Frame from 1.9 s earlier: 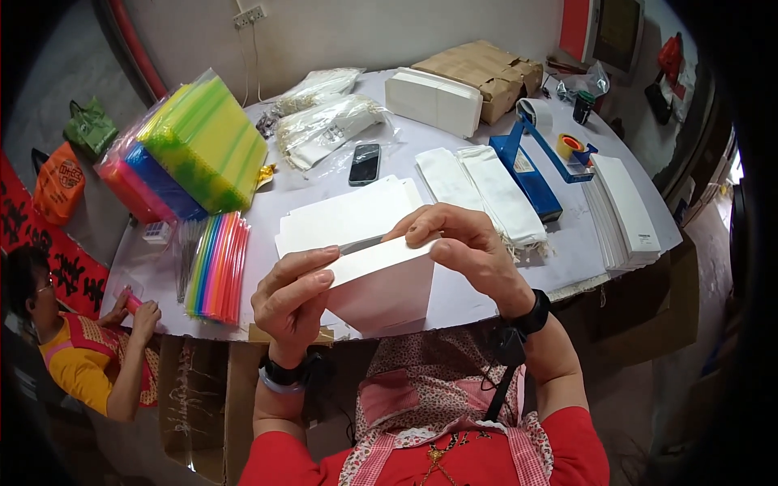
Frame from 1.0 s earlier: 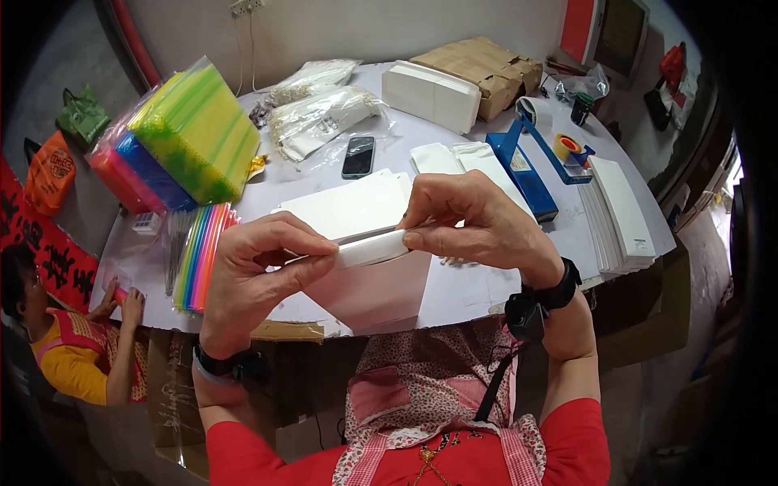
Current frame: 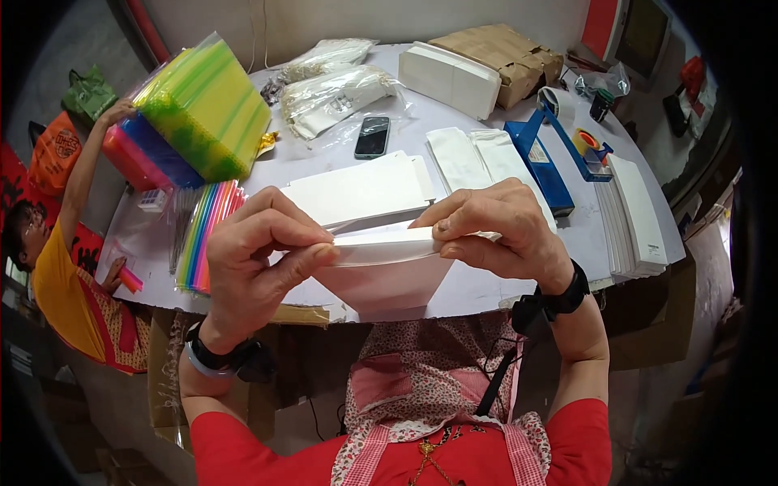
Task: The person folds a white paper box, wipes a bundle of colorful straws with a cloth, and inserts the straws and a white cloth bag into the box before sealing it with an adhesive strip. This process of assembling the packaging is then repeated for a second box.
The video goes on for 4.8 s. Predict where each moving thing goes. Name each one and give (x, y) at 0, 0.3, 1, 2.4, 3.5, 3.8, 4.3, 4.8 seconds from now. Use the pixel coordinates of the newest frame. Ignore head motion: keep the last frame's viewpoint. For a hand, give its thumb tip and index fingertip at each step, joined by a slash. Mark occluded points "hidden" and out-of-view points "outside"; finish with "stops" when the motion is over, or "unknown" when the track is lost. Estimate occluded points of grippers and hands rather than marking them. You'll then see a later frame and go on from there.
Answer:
white paper box: (383, 272) (385, 282) (402, 275) (380, 279) (417, 256) (432, 250) (428, 242) (430, 241)
left hand: (328, 259)/(321, 243) (338, 301)/(325, 287) (378, 286)/(373, 267) (358, 277)/(335, 263) (381, 242)/(375, 216) (402, 224)/(395, 201) (373, 210)/(368, 196) (371, 210)/(367, 197)
right hand: (439, 267)/(448, 244) (443, 280)/(448, 254) (424, 270)/(437, 243) (411, 269)/(398, 244) (435, 230)/(428, 204) (433, 221)/(429, 195) (596, 134)/(603, 132) (588, 149)/(588, 159)

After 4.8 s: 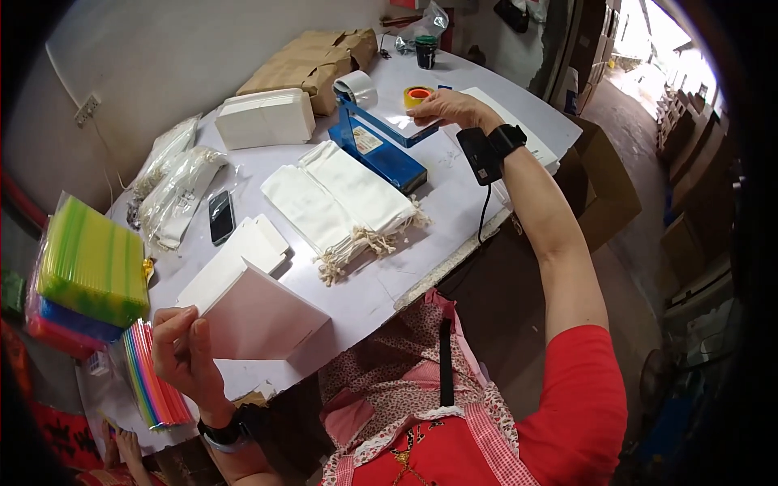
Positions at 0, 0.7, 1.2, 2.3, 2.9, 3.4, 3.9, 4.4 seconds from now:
white paper box: (261, 316) (260, 315) (260, 315) (254, 319) (261, 319) (263, 322) (264, 328) (265, 346)
clear adhesive strip: (406, 117) (421, 132) (434, 191) (200, 293) (209, 299) hidden hidden hidden
left hand: (200, 321)/(190, 314) (198, 318)/(188, 309) (198, 314)/(190, 307) (192, 303)/(195, 294) (227, 309)/(203, 302) (226, 318)/(206, 312) (216, 321)/(203, 318) (213, 336)/(198, 322)
right hand: (405, 111)/(412, 120) (426, 129)/(437, 141) (442, 186)/(443, 195) (221, 298)/(211, 284) (219, 286)/(206, 272) (260, 317)/(225, 261) (233, 311)/(240, 275) (236, 335)/(221, 321)

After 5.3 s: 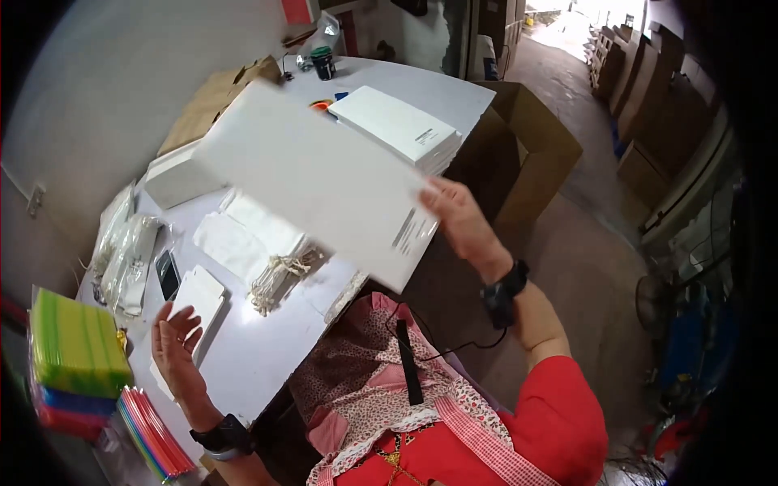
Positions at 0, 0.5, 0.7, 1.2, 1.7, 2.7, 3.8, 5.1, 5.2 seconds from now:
white paper box: (319, 180) (405, 113) (381, 119) (387, 115) stops
white paper box: (194, 304) (194, 304) (194, 304) (189, 325) (167, 332) (325, 407) hidden (157, 353) (138, 358)
flat white paper box: hidden hidden hidden hidden (189, 358) (189, 358) (163, 346) (128, 405) (124, 412)
left hand: (160, 325)/(164, 305) (179, 340)/(173, 341) (188, 351)/(168, 348) (194, 348)/(170, 345) (167, 360)/(137, 358) (312, 413)/(304, 407) (198, 372)/(186, 352) (156, 390)/(129, 377) (133, 396)/(96, 395)
right hand: (421, 190)/(401, 189) (451, 114)/(463, 108) (396, 130)/(391, 121) (204, 285)/(206, 272) (178, 301)/(171, 293) (331, 371)/(326, 370) unknown

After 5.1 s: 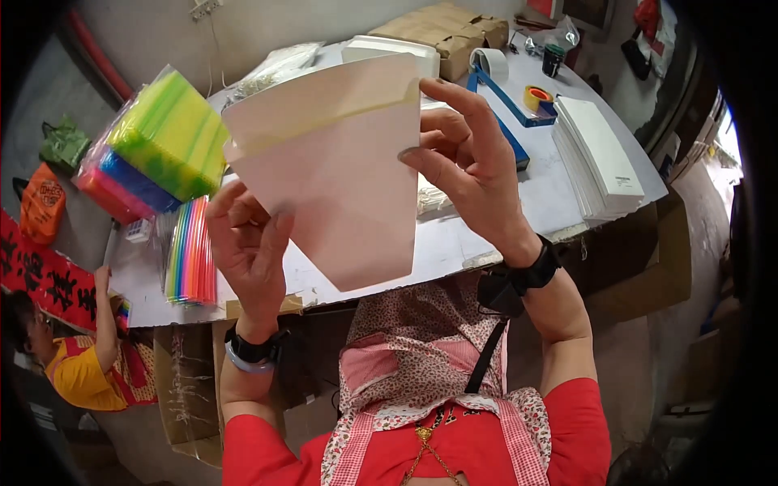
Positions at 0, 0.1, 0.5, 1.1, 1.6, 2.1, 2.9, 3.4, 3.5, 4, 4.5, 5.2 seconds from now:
white paper box: (340, 176) (320, 165) (349, 182) (356, 186) (357, 199) (360, 200) (356, 202) (337, 212) (343, 211) (345, 203) (344, 200) (361, 194)
left hand: (292, 212)/(264, 180) (262, 200)/(210, 170) (297, 192)/(275, 166) (289, 144)/(287, 138) (307, 161)/(303, 144) (309, 156)/(312, 144) (315, 162)/(320, 151) (302, 200)/(299, 188) (307, 197)/(302, 186) (293, 180)/(289, 177) (305, 176)/(299, 170) (291, 173)/(286, 167)
right hand: (409, 159)/(422, 73) (393, 144)/(397, 62) (403, 157)/(398, 105) (399, 124)/(393, 116) (400, 150)/(394, 129) (394, 136)/(394, 133) (405, 143)/(406, 135) (383, 157)/(378, 144) (391, 156)/(385, 144) (523, 88)/(530, 88) (534, 97)/(538, 109) (545, 116)/(549, 128)

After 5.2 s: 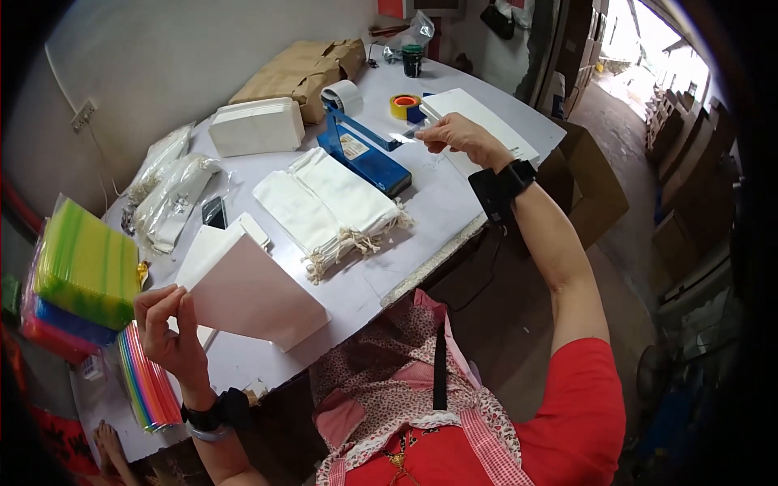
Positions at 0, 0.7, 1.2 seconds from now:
white paper box: (255, 294) (243, 305) (235, 318)
clear adhesive strip: (405, 137) (267, 278) (212, 267)
left hand: (189, 298)/(183, 295) (189, 287)/(185, 278) (194, 299)/(187, 284)
right hand: (414, 134)/(423, 143) (273, 279)/(279, 257) (213, 262)/(215, 243)

